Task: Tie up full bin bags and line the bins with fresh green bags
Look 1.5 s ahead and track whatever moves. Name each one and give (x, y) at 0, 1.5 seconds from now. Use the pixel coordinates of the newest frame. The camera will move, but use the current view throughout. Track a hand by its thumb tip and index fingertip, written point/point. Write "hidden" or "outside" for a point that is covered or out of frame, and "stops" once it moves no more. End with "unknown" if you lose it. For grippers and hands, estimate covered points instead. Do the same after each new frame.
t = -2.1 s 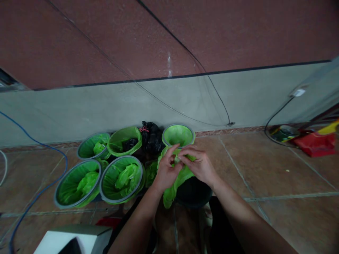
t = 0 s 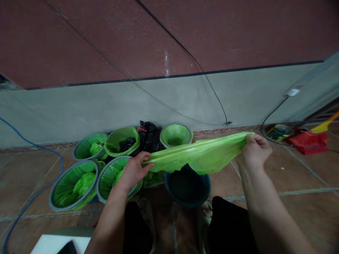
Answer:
green plastic bin bag: (201, 155) (167, 161)
left hand: (153, 163)/(152, 158) (147, 151)/(147, 150)
right hand: (247, 137)/(250, 138) (221, 135)/(223, 133)

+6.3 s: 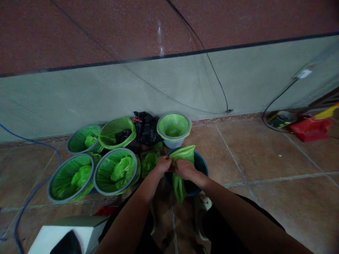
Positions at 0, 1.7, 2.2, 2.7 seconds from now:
green plastic bin bag: (180, 169) (188, 173) (191, 172) (185, 166)
left hand: (174, 159)/(174, 163) (157, 176)/(158, 169) (178, 156)/(177, 157) (173, 149)/(172, 151)
right hand: (173, 170)/(175, 168) (199, 155)/(203, 159) (201, 156)/(199, 156) (192, 145)/(192, 148)

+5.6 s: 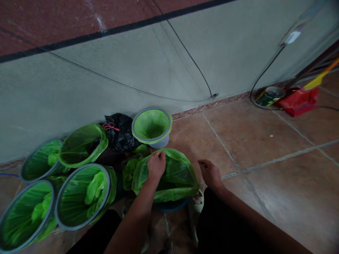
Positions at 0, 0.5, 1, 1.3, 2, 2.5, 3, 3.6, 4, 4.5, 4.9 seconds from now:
green plastic bin bag: (168, 176) (169, 180) (162, 166) (159, 166) (159, 168) (162, 169) stops
left hand: (164, 153)/(165, 157) (163, 154)/(166, 152) (155, 162)/(154, 151) (169, 187)/(173, 177) (159, 195)/(161, 195) (160, 205)/(161, 205) (173, 199)/(175, 198) (172, 200)/(173, 198) (176, 194)/(175, 195) (176, 197)/(172, 190) (182, 191)/(181, 185)
right hand: (198, 165)/(194, 163) (177, 157)/(174, 156) (176, 153)/(177, 152) (192, 158)/(193, 155) (186, 182)/(185, 176) (189, 180)/(189, 174) (185, 180)/(181, 180) (184, 174)/(181, 176) (188, 182)/(181, 184) (191, 176)/(181, 171) (188, 173)/(181, 173)

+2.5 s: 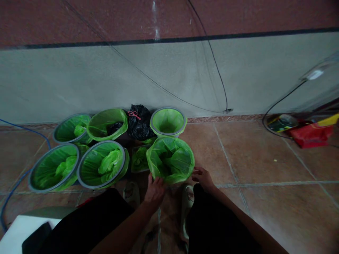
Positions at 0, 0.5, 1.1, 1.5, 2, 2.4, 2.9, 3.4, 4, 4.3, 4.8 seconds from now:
left hand: (164, 188)/(165, 188) (177, 185)/(178, 185) (176, 185)/(176, 185) (179, 183)/(177, 184) (179, 185)/(176, 179) (184, 182)/(184, 178) (148, 168)/(146, 166) (153, 175)/(151, 173) (146, 175)/(147, 174) (157, 179)/(162, 177) (163, 181)/(166, 183)
right hand: (193, 174)/(193, 170) (189, 173)/(186, 173) (190, 167)/(187, 169) (191, 176)/(185, 176) (195, 171)/(188, 165) (192, 170)/(186, 168) (178, 183)/(175, 181) (179, 184)/(180, 184) (168, 184)/(169, 184) (168, 184)/(169, 183) (177, 183)/(176, 182)

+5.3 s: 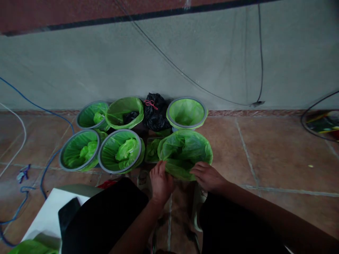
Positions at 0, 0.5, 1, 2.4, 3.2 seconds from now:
green plastic bin bag: (185, 154) (185, 153) (194, 154) (197, 154) (198, 153)
dark blue round bin: (185, 156) (186, 155) (194, 156) (197, 156) (198, 155)
left hand: (168, 175)/(168, 163) (166, 166)/(167, 165) (168, 171)/(163, 163) (170, 168)/(177, 164) (180, 156)/(185, 156)
right hand: (194, 176)/(190, 176) (187, 178)/(187, 178) (213, 170)/(207, 170) (200, 175)/(195, 176) (198, 177)/(196, 176)

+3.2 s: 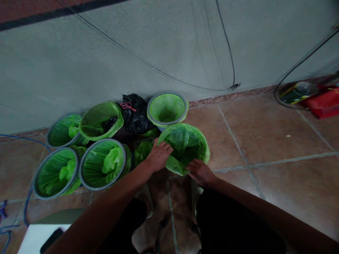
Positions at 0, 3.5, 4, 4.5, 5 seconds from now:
green plastic bin bag: (184, 148) (178, 145) (177, 144) (179, 144) (181, 143)
dark blue round bin: (184, 151) (178, 146) (178, 146) (179, 146) (182, 146)
left hand: (166, 157)/(171, 154) (158, 146)/(159, 144) (161, 150)/(160, 145) (159, 153)/(156, 144) (164, 160)/(167, 162)

